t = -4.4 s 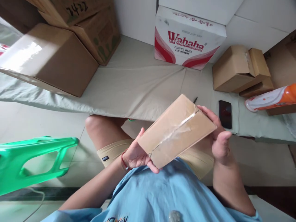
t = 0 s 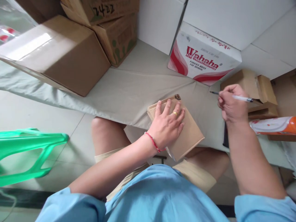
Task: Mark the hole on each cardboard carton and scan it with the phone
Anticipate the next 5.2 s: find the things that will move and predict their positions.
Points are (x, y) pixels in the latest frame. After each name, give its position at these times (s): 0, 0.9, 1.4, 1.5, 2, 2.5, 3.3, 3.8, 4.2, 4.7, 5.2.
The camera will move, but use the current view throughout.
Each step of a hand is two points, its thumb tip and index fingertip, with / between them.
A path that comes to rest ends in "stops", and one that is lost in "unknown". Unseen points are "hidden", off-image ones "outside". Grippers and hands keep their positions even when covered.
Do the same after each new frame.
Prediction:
black and clear pen: (232, 96) (197, 89) (192, 86) (192, 86) (192, 86) (191, 86) (194, 86) (194, 87) (196, 87) (207, 87) (214, 151)
left hand: (182, 122)/(184, 111) (184, 121)/(180, 104) (186, 123)/(180, 104) (186, 123)/(180, 104) (187, 123)/(179, 104) (186, 123)/(180, 105) (186, 122)/(180, 105) (186, 122)/(180, 105) (185, 122)/(180, 105) (183, 120)/(179, 107) unknown
right hand: (217, 92)/(219, 93) (190, 78)/(187, 88) (181, 87)/(180, 94) (181, 88)/(179, 94) (182, 89)/(180, 93) (181, 89)/(180, 95) (184, 87)/(182, 95) (186, 88)/(183, 95) (187, 87)/(184, 94) (197, 83)/(192, 88) (205, 142)/(205, 139)

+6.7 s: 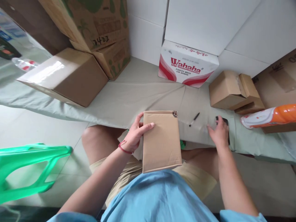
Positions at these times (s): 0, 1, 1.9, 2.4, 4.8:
small brown carton with a corner hole: (161, 140) (164, 138) (161, 139) (162, 139) (218, 91)
black smartphone: (224, 129) (213, 137) (181, 130) (189, 127) (214, 127)
left hand: (154, 123)/(148, 114) (155, 121)/(149, 113) (155, 122)/(149, 113) (155, 122)/(149, 113) (148, 122)/(150, 123)
right hand: (207, 126)/(217, 118) (207, 141)/(216, 137) (172, 142)/(189, 128) (179, 137)/(197, 126) (215, 91)/(232, 88)

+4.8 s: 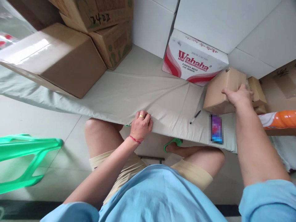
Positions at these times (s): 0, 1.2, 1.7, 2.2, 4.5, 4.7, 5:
larger taped brown carton with a corner hole: (53, 60) (53, 60) (59, 68) (66, 76) (182, 145) (188, 148) (184, 140)
right hand: (221, 92)/(238, 90) (217, 144)/(216, 142) (203, 152)/(200, 151) (196, 151)/(195, 150) (212, 172)/(220, 145) (221, 154)/(220, 139) (211, 147)/(211, 135)

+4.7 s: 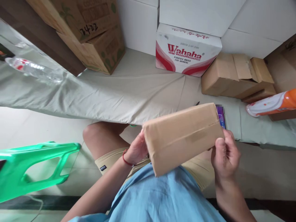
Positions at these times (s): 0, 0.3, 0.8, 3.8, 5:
larger taped brown carton with a corner hole: (183, 138) (180, 131) (179, 131) (197, 132) (181, 120)
left hand: (145, 127)/(156, 128) (149, 124)/(160, 132) (148, 119)/(161, 137) (164, 149)/(158, 140) (196, 153)/(193, 125)
right hand: (217, 140)/(216, 126) (208, 136)/(209, 124) (207, 132)/(204, 128) (227, 111)/(215, 117) (199, 109)/(197, 107)

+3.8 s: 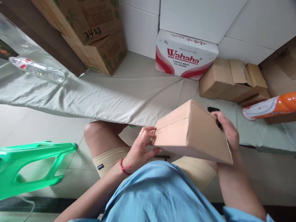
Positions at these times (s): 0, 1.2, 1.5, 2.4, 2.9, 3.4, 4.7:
larger taped brown carton with a corner hole: (193, 133) (177, 120) (177, 120) (173, 119) stops
left hand: (161, 149)/(155, 140) (191, 152)/(188, 125) (193, 145)/(189, 123) (195, 141)/(187, 114) stops
right hand: (221, 112)/(210, 118) (196, 111)/(194, 109) (193, 113)/(193, 115) (188, 88)/(189, 86) (183, 95)/(184, 98) (184, 98)/(184, 100) (191, 98)/(189, 103)

